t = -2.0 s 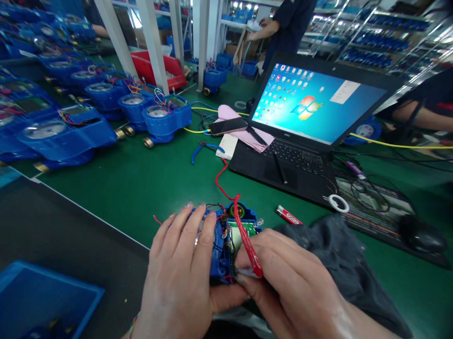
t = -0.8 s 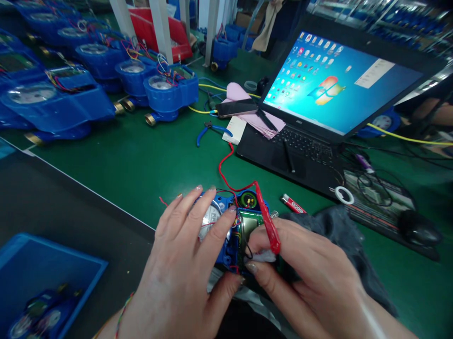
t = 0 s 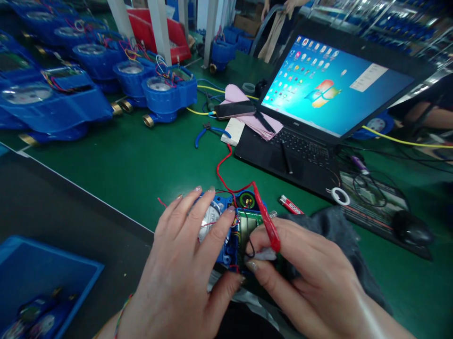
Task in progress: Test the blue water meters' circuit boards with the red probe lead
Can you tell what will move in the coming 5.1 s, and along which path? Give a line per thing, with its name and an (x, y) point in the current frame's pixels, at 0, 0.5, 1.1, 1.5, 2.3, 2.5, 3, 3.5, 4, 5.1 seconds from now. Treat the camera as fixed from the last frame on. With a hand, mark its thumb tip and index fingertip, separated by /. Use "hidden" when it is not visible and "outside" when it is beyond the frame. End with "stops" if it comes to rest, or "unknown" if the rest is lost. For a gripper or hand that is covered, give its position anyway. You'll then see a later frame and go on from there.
red probe lead: (261, 205) (262, 205) (253, 218) (250, 214) (259, 211) (265, 207) (263, 224) (252, 229) (252, 218) (267, 206)
left hand: (229, 263)/(234, 217) (229, 261)/(234, 216) (226, 261)/(231, 218) (223, 258)/(232, 215) (228, 262)/(234, 217) (229, 259)/(234, 216) (230, 258)/(233, 216) (228, 257)/(236, 213) (227, 255)/(233, 212) (231, 257)/(235, 213)
right hand: (259, 253)/(255, 260) (259, 253)/(255, 260) (252, 263)/(246, 270) (253, 262)/(247, 270) (266, 259)/(256, 267) (264, 258)/(251, 254) (263, 262)/(254, 268) (264, 275)/(255, 273) (260, 263)/(252, 270) (263, 256)/(252, 260)

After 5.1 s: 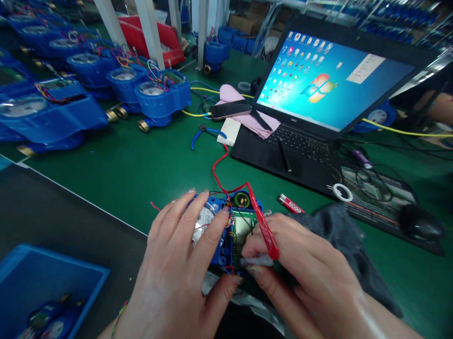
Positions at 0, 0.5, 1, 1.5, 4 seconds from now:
blue water meter with exposed circuit board: (226, 234) (226, 234) (224, 232) (224, 235) (206, 256)
red probe lead: (257, 209) (249, 215) (242, 215) (241, 222) (225, 215)
left hand: (225, 261)/(228, 217) (224, 264)/(227, 218) (220, 259)/(225, 216) (222, 263)/(228, 217) (182, 280)/(199, 249)
right hand: (256, 261)/(244, 265) (256, 262)/(243, 268) (251, 260)/(243, 267) (254, 265)/(240, 271) (231, 234)/(230, 228)

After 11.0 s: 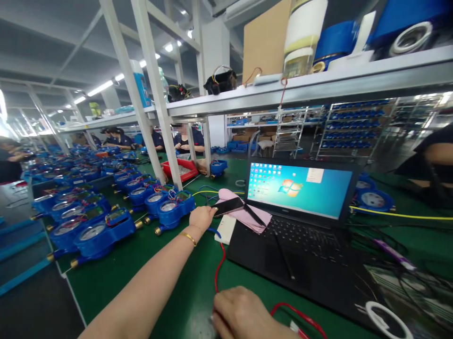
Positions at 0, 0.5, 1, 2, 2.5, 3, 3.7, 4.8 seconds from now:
smartphone: (228, 206) (232, 201) (224, 166) (212, 240) (209, 239) (206, 237) (207, 238) (226, 257)
left hand: (218, 211)/(214, 211) (226, 206)/(223, 202) (227, 187)/(216, 175) (201, 242)/(218, 238) (199, 241)/(217, 237) (196, 240)/(214, 234) (197, 240)/(215, 234) (215, 247)/(235, 253)

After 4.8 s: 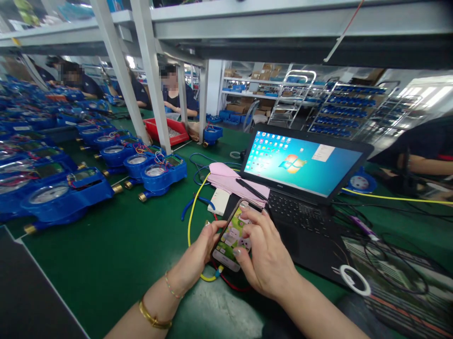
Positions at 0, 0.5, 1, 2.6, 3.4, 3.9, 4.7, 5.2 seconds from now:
smartphone: (234, 235) (227, 222) (225, 220) (221, 217) (220, 214) (216, 217) (219, 216) (221, 217)
left hand: (213, 221)/(231, 225) (198, 213)/(221, 213) (196, 212)/(219, 211) (193, 210)/(216, 206) (190, 211)/(213, 206) (210, 223)/(212, 210) (196, 213)/(214, 207) (197, 214)/(217, 208)
right hand: (241, 245)/(239, 238) (252, 244)/(253, 243) (257, 233)/(251, 239) (231, 253)/(222, 235) unknown

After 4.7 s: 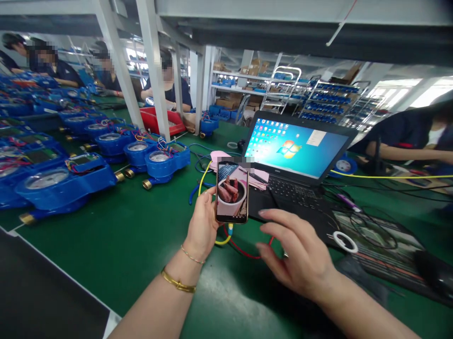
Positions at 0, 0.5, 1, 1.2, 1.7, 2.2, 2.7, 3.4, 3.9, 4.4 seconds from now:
smartphone: (232, 192) (234, 192) (234, 192) (235, 193) (236, 193) (238, 194) (244, 196) (242, 196) (247, 198) (244, 196)
left hand: (210, 190)/(226, 185) (212, 190)/(229, 185) (211, 190)/(227, 185) (210, 191)/(227, 186) (214, 190)/(227, 185) (214, 192)/(228, 187) (223, 194)/(237, 189) (220, 194)/(236, 187) (226, 197)/(241, 192) (223, 194)/(238, 188)
right hand: (265, 242)/(262, 232) (241, 244)/(239, 233) (238, 251)/(238, 241) (237, 253)/(237, 247) (235, 255)/(235, 248) (240, 244)/(240, 239) (239, 243)/(239, 237) (238, 249)/(237, 242) (238, 249)/(235, 239) (241, 246)/(239, 239)

